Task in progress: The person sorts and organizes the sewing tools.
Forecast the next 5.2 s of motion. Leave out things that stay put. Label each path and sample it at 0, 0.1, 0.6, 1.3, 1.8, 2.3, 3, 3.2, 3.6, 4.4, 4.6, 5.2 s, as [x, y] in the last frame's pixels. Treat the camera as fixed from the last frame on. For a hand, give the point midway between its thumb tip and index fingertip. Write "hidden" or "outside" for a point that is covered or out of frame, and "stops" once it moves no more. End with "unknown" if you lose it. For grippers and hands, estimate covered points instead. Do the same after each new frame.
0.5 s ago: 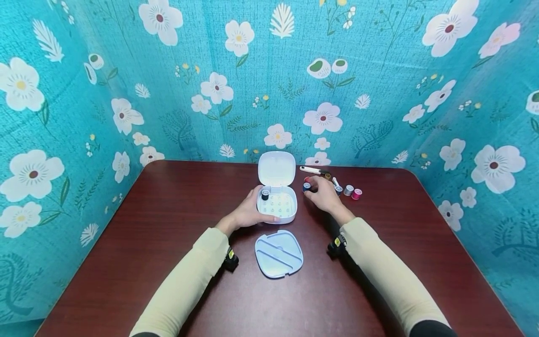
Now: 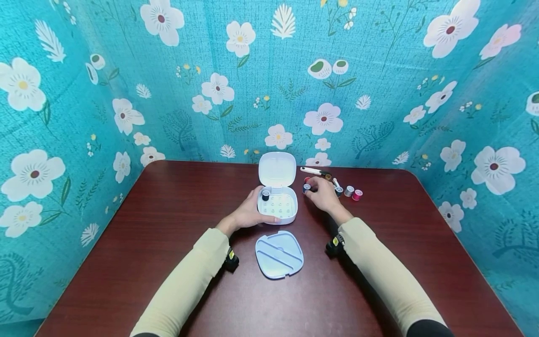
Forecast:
dark blue thread spool: [307, 188] [307, 188] [306, 189] [305, 191] [304, 191] [302, 191] [302, 191] [301, 191] [300, 192] [297, 191] [296, 190] [292, 189]
right hand: [311, 187] [311, 187] [311, 187] [310, 187] [310, 187] [309, 187] [308, 188] [307, 188] [307, 188] [303, 186] [302, 186] [298, 186]

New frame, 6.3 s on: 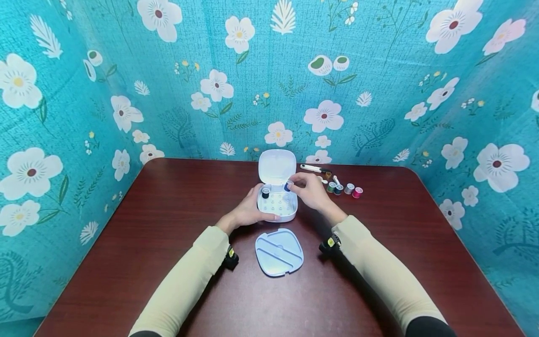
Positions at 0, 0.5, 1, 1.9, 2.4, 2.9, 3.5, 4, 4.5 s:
dark blue thread spool: [288, 187] [286, 188] [284, 189] [281, 189] [279, 191] [276, 192] stops
right hand: [293, 183] [291, 184] [289, 185] [286, 187] [283, 187] [281, 189] [279, 190] stops

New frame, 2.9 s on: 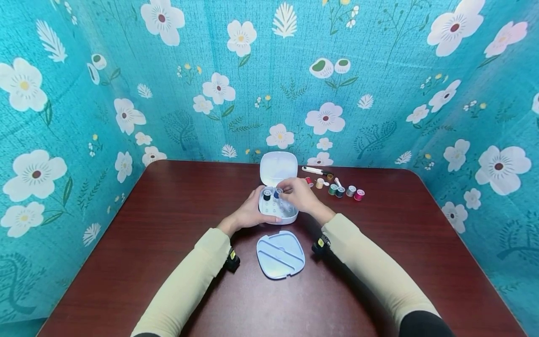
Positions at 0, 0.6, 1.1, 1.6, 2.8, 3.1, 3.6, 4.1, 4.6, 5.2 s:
right hand: [282, 191] [281, 192] [280, 193] [279, 194] [278, 194] [280, 195] [283, 196] [286, 196] [290, 195] [293, 195]

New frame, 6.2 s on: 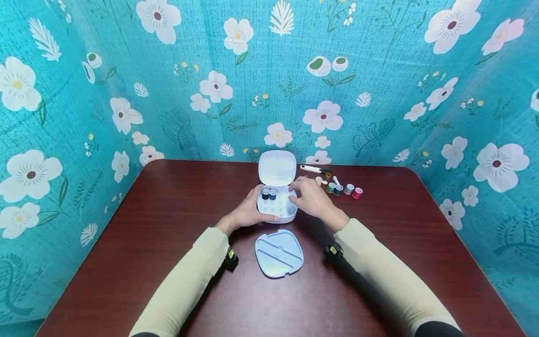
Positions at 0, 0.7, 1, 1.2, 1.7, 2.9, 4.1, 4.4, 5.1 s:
right hand: [294, 194] [294, 194] [295, 195] [296, 195] [303, 196] [314, 197] [337, 196] [345, 194] [345, 191]

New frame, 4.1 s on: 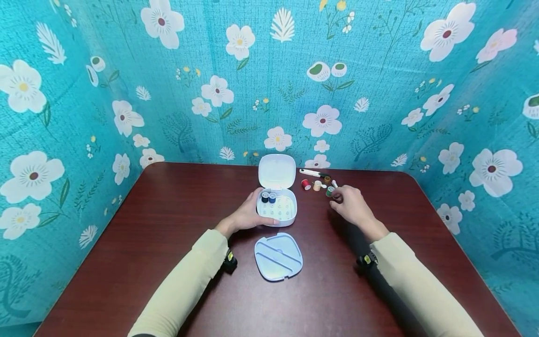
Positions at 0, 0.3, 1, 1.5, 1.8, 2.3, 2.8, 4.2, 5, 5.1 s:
dark green thread spool: [337, 193] [337, 193] [337, 193] [338, 193] [338, 193] [336, 195] [335, 196] [329, 199] [322, 198] [321, 198]

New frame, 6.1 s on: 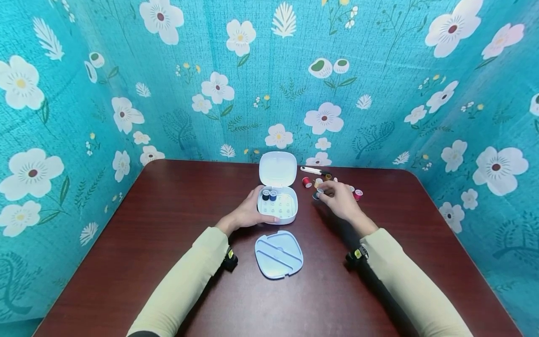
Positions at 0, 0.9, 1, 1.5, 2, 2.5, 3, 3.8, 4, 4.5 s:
dark green thread spool: [317, 196] [310, 195] [309, 195] [305, 196] [299, 195] [295, 194] [288, 193] [284, 191] stops
right hand: [323, 191] [315, 191] [314, 191] [309, 193] [304, 193] [300, 192] [293, 190] [289, 189] stops

